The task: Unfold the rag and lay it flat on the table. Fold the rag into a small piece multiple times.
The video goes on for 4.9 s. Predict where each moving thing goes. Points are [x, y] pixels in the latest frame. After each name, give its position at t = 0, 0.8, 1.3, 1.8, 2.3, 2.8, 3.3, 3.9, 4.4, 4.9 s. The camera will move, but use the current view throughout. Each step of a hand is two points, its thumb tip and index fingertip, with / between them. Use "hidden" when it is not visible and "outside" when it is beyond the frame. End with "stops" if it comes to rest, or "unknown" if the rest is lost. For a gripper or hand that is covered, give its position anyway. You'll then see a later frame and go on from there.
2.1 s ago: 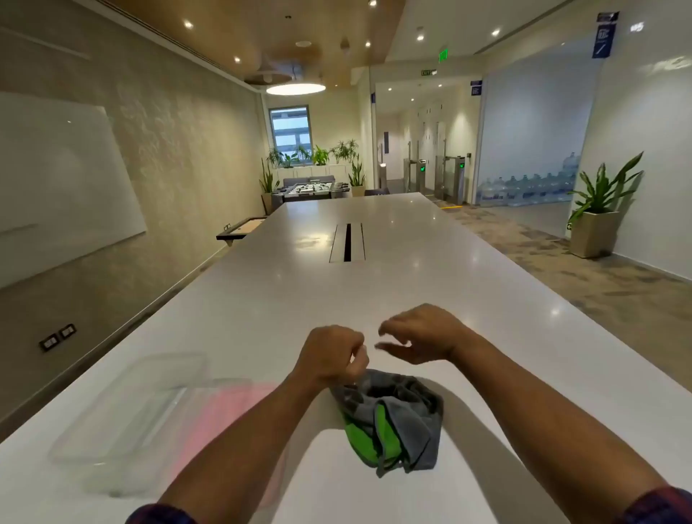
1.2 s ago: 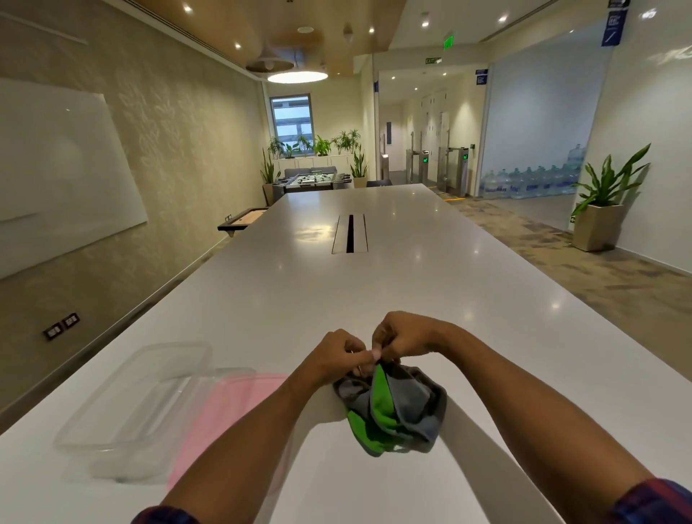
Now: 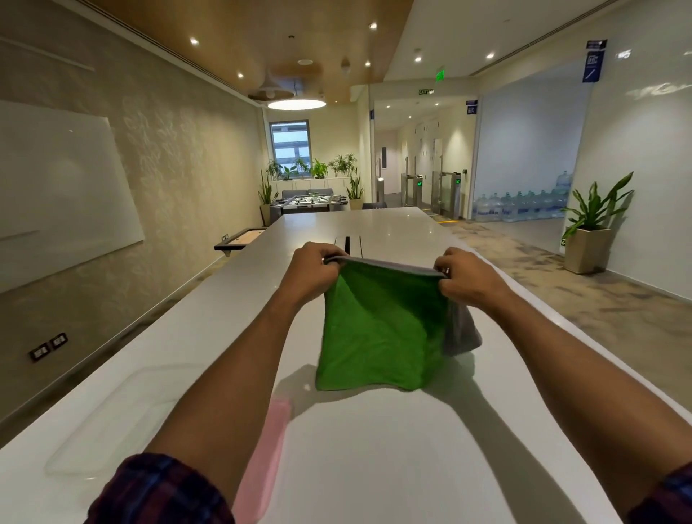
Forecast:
green and gray rag: [387, 324] [396, 338] [400, 299] [409, 378] [410, 407] [406, 405] [407, 406] [403, 405] [376, 415] [362, 415]
left hand: [337, 260]/[351, 259] [326, 271]/[325, 282] [322, 288]/[322, 297] [323, 385]/[320, 388] [364, 368]/[344, 377] [371, 381]/[345, 359] [361, 380]/[337, 357] [361, 380]/[337, 357] [344, 377]/[345, 359] [322, 360]/[318, 352]
right hand: [446, 284]/[438, 282] [472, 285]/[474, 286] [477, 272]/[468, 267] [506, 407]/[490, 398] [455, 379]/[466, 376] [416, 372]/[426, 354] [457, 357]/[475, 350] [443, 338]/[451, 338] [354, 342]/[360, 337] [345, 364]/[335, 349]

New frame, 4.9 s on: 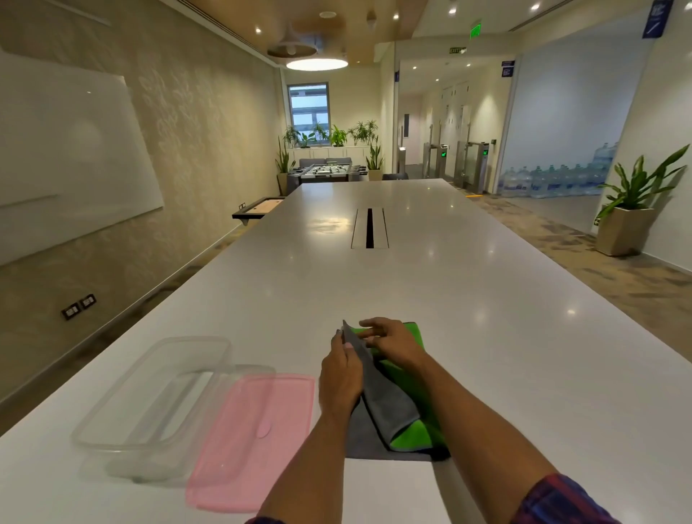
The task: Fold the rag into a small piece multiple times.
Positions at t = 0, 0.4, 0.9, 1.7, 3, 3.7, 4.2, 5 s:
green and gray rag: [389, 398] [390, 398] [386, 399] [380, 401] [387, 391] [390, 379] [396, 379] [391, 388]
left hand: [350, 340]/[344, 330] [366, 342]/[361, 342] [332, 355]/[341, 355] [361, 367]/[360, 345] [357, 342]/[342, 332] [350, 327]/[357, 322] [385, 343]/[387, 321] [358, 360]/[350, 348]
right hand: [373, 345]/[362, 328] [366, 367]/[364, 369] [348, 398]/[367, 397] [387, 367]/[376, 346] [411, 335]/[420, 328] [417, 315]/[407, 309] [417, 312]/[410, 304] [424, 362]/[429, 351]

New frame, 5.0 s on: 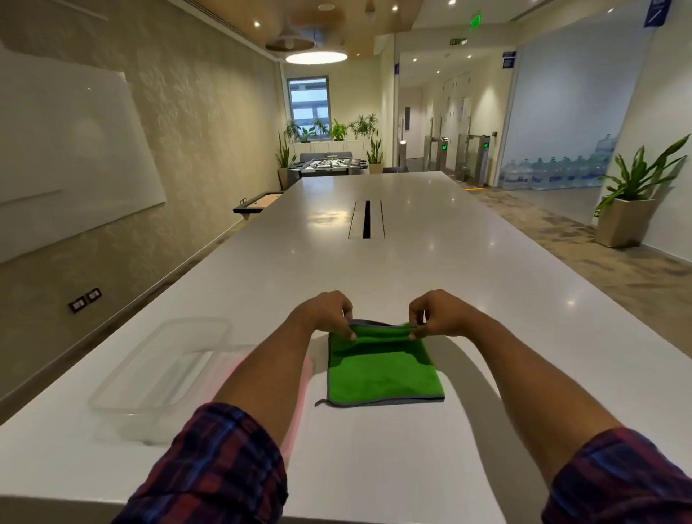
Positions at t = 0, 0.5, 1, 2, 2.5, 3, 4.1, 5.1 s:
green and gray rag: [382, 364] [384, 372] [386, 376] [384, 377] [391, 371] [402, 353] [361, 352] [368, 347]
left hand: [351, 338]/[343, 327] [333, 381]/[336, 360] [358, 399]/[344, 392] [370, 358]/[362, 330] [370, 349]/[363, 325] [375, 347]/[363, 325] [349, 337]/[358, 339] [363, 332]/[353, 314]
right hand: [413, 340]/[417, 330] [430, 379]/[428, 363] [416, 393]/[425, 384] [393, 343]/[399, 332] [404, 356]/[415, 344] [410, 320]/[434, 331] [363, 334]/[358, 316] [370, 328]/[371, 312]

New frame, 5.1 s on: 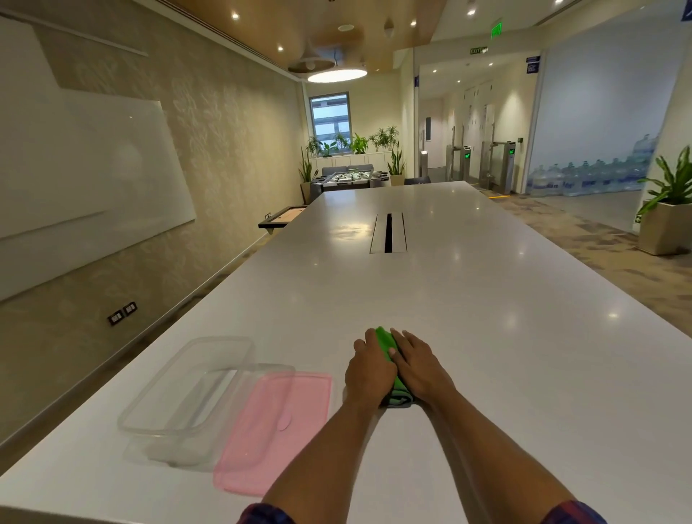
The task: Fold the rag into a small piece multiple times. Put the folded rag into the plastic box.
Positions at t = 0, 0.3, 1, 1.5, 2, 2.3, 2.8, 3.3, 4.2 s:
green and gray rag: [391, 367] [390, 369] [381, 345] [292, 326] [211, 368] [197, 392] [208, 372] [210, 370] [208, 381]
pink plastic lid: [275, 428] [275, 428] [275, 428] [275, 428] [275, 428] [275, 428] [275, 428] [275, 428] [294, 434]
left hand: [385, 352]/[375, 333] [383, 386]/[367, 364] [375, 345]/[368, 349] [288, 289]/[264, 295] [217, 336]/[202, 332] [210, 361]/[202, 361] [212, 388]/[222, 379] [217, 397]/[225, 389] [298, 366]/[300, 352]
right hand: [393, 347]/[394, 331] [391, 353]/[393, 334] [381, 339]/[390, 326] [300, 315]/[315, 305] [225, 350]/[231, 353] [208, 376]/[218, 374] [220, 368]/[244, 370] [223, 363]/[248, 377] [322, 383]/[333, 369]

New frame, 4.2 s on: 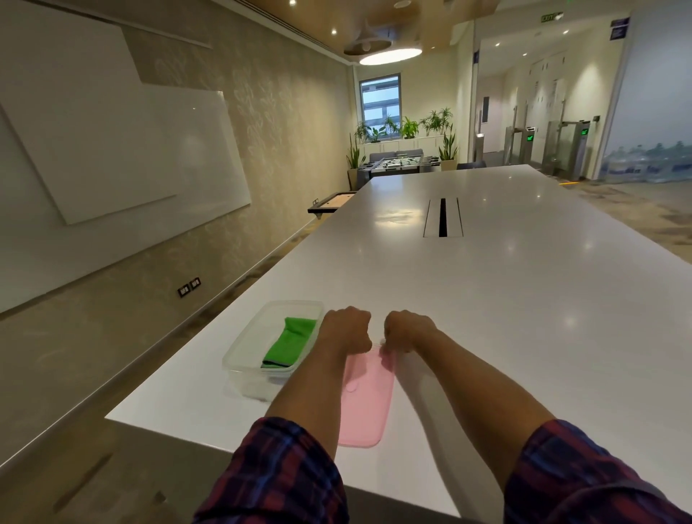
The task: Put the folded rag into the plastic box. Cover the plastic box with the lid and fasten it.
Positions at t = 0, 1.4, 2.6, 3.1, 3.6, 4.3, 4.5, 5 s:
pink plastic lid: [362, 391] [340, 287] [282, 326] [280, 329] [277, 331] [286, 330] stops
left hand: [361, 335]/[362, 323] [321, 247]/[324, 263] [277, 318]/[262, 329] [252, 323]/[245, 331] [246, 323]/[240, 330] [238, 324]/[234, 335] [235, 325]/[234, 340] [241, 329]/[237, 341]
right hand: [382, 353]/[392, 342] [359, 278]/[357, 248] [293, 367]/[282, 349] [297, 365]/[274, 349] [295, 373]/[274, 354] [311, 368]/[281, 355] [321, 359]/[292, 346] [312, 362]/[293, 354]

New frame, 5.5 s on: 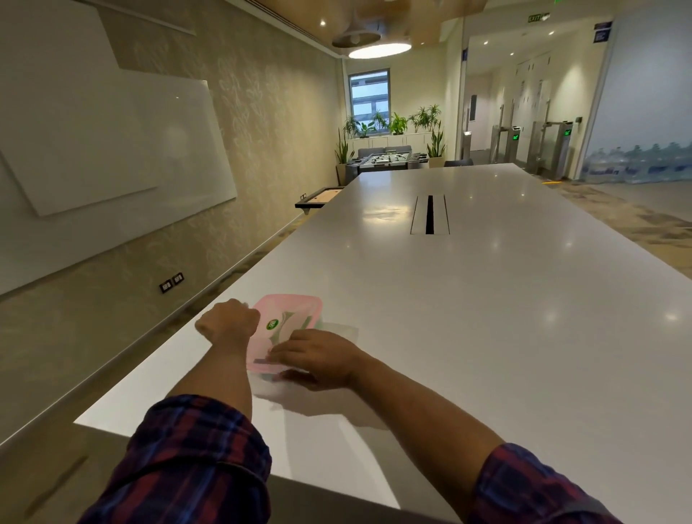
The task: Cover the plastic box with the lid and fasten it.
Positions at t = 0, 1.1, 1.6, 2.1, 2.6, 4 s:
green and gray rag: [282, 336] [282, 336] [282, 336] [337, 302] [379, 281] [397, 264]
clear plastic box: [276, 350] [276, 350] [291, 341] [333, 304] [376, 275] [394, 261]
pink plastic lid: [275, 330] [275, 330] [290, 324] [333, 291] [370, 273] [388, 262]
left hand: [242, 309]/[233, 325] [256, 314]/[253, 330] [265, 308]/[263, 320] [318, 287]/[306, 288] [363, 293]/[344, 270] [370, 294]/[361, 274]
right hand: [286, 370]/[275, 355] [303, 314]/[317, 301] [321, 314]/[327, 331] [356, 297]/[371, 294] [402, 280]/[402, 281] [404, 303]/[402, 269]

